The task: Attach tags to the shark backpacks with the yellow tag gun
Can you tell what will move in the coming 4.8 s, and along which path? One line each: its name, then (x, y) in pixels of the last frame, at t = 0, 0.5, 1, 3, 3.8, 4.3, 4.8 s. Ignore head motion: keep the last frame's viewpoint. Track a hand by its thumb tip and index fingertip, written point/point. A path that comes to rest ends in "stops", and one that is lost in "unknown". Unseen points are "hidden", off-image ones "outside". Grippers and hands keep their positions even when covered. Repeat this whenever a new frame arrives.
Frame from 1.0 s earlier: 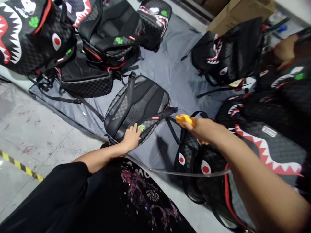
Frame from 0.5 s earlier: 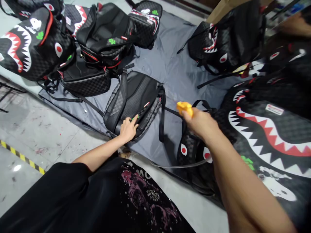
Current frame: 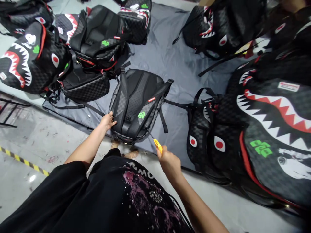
black checkered shark backpack: (136, 104) (138, 103) (137, 101) (152, 102) (154, 103) (152, 104) (146, 99)
yellow tag gun: (158, 147) (152, 138) (151, 138) (163, 155) (174, 153) (168, 139) (163, 126)
right hand: (157, 150)/(162, 152) (148, 142)/(152, 144) (148, 141)/(152, 143) (162, 157)/(163, 155) (172, 157)/(165, 157) unknown

